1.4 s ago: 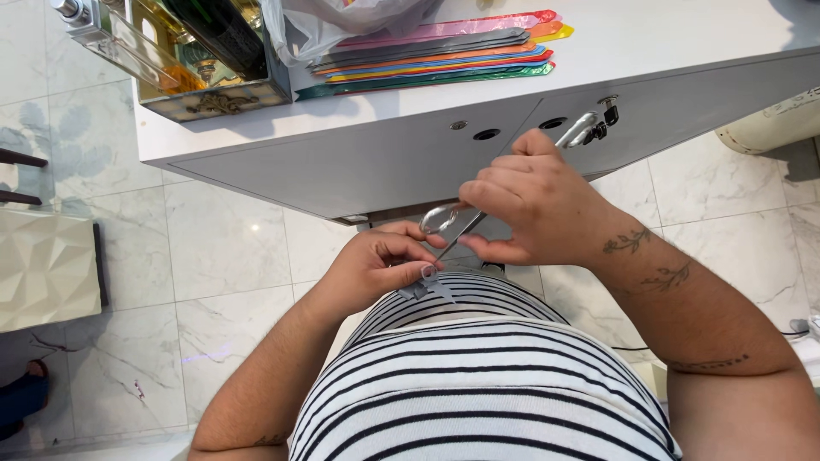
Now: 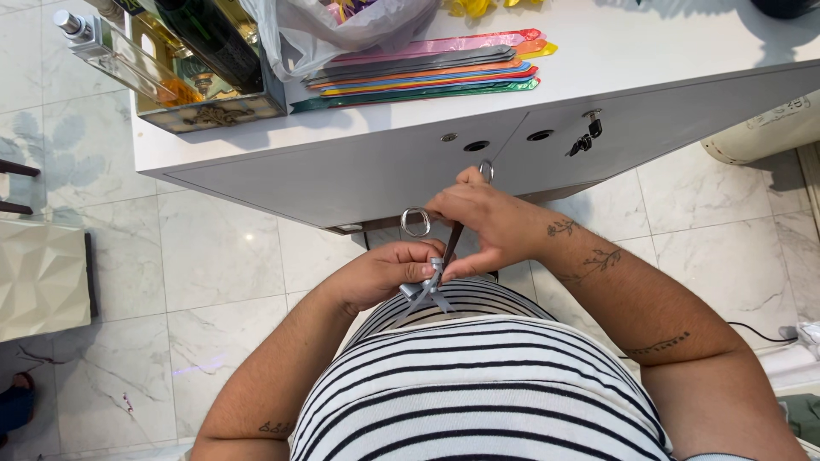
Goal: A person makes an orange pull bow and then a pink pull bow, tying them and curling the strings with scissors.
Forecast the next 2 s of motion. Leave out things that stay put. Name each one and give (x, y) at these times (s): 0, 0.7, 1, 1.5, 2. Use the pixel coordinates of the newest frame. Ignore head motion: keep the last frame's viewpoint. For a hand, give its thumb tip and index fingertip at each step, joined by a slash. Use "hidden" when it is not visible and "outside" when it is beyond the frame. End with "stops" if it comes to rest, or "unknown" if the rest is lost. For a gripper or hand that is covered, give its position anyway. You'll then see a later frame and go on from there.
silver metal scissors: (455, 230) (484, 230) (494, 231) (499, 232) (515, 221)
small grey ribbon bow: (428, 287) (403, 263) (403, 270) (396, 272) (405, 287)
left hand: (434, 268)/(430, 280) (408, 243)/(413, 255) (408, 251)/(411, 264) (404, 252)/(406, 267) (408, 281)/(404, 285)
right hand: (444, 288)/(429, 225) (481, 274)/(465, 235) (497, 276)/(477, 237) (503, 276)/(485, 241) (507, 202)/(491, 205)

